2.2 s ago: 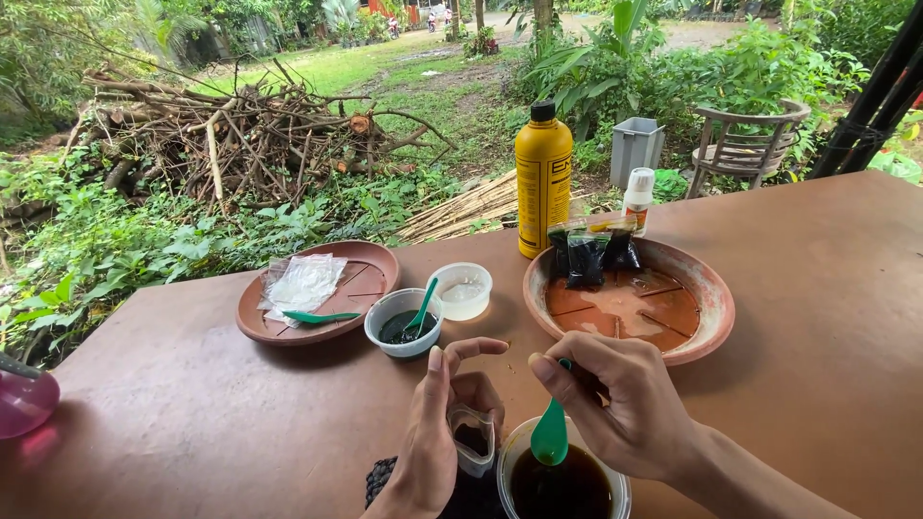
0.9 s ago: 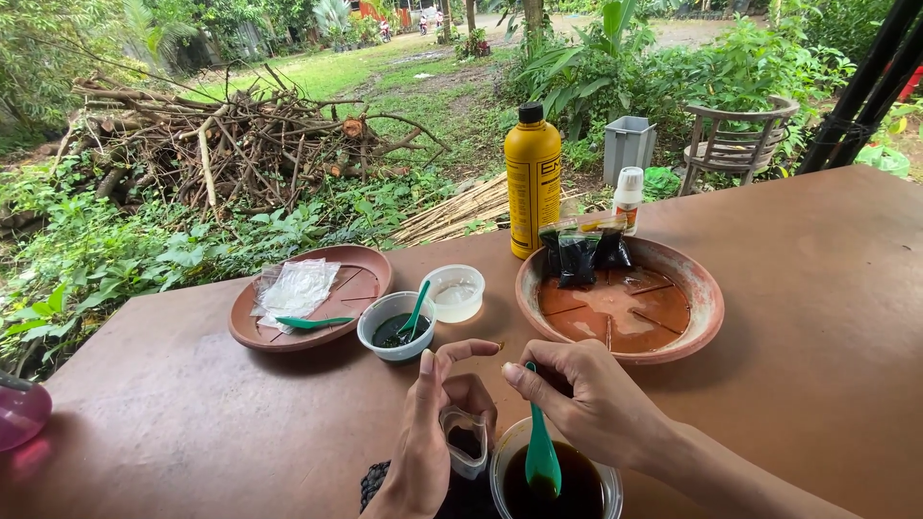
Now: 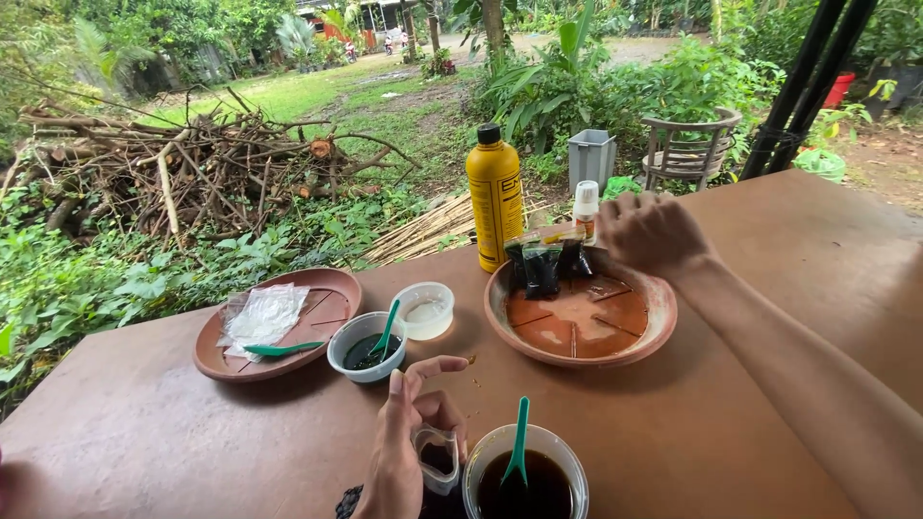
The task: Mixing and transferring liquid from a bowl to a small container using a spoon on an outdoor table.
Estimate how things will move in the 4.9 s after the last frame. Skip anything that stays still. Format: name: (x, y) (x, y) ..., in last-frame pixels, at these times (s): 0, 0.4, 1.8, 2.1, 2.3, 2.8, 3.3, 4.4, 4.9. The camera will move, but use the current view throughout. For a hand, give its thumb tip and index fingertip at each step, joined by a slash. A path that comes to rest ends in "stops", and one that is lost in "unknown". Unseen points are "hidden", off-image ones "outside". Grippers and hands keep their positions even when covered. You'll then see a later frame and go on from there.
right hand: (599, 214)/(626, 226) (690, 223)/(691, 241) (664, 121)/(701, 113) (529, 324)/(529, 308) (533, 365)/(526, 353) (504, 416)/(515, 424) (503, 417)/(514, 426) (513, 417)/(517, 433) (508, 412)/(521, 431)

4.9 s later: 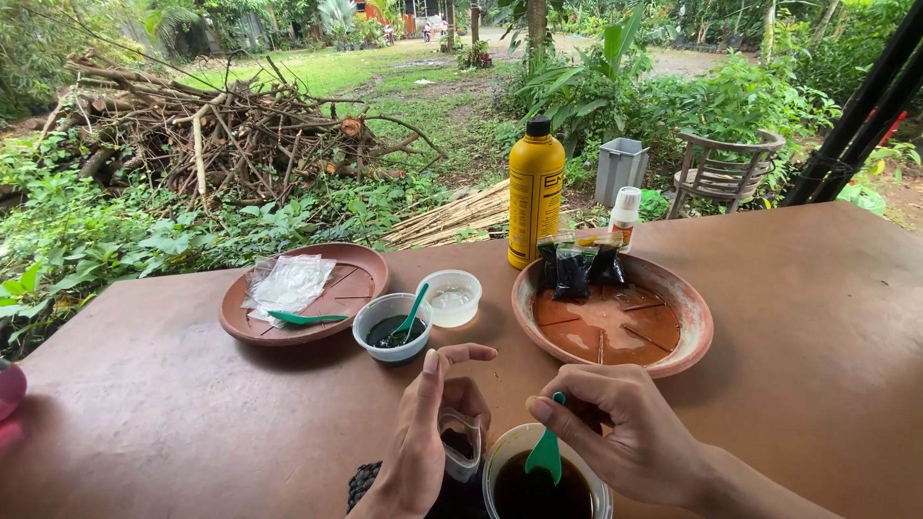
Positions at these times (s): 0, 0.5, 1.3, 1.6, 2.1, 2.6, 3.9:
green plastic spoon: (548, 438) (541, 443) (555, 463) stops
small clear plastic pouch of dark liquid: (459, 453) (457, 453) (460, 450) (458, 446) (456, 443) (453, 452) (437, 465)
left hand: (432, 356)/(496, 359) (430, 355)/(493, 357) (425, 354)/(489, 349) (429, 350)/(492, 349) (431, 345)/(495, 352) (403, 346)/(467, 334) (793, 364)/(755, 356)
right hand: (536, 406)/(545, 427) (522, 415)/(532, 428) (487, 456)/(470, 414) (481, 450)/(470, 429) (475, 473)/(471, 442) (461, 459)/(473, 446) (447, 456)/(466, 440)

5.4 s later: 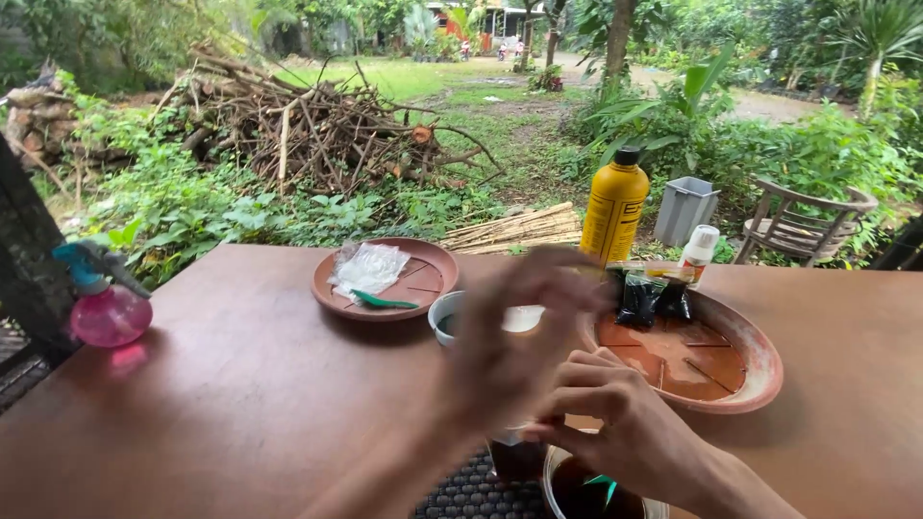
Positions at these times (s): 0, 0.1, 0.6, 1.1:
small clear plastic pouch of dark liquid: (515, 453) (510, 444) (497, 473) (497, 462)
left hand: (564, 275)/(567, 286) (464, 273)/(511, 273) (455, 337)/(524, 373) (468, 355)/(546, 404)
right hand: (520, 434)/(529, 426) (516, 439)/(530, 429) (510, 468)/(521, 458) (510, 460)/(519, 450)

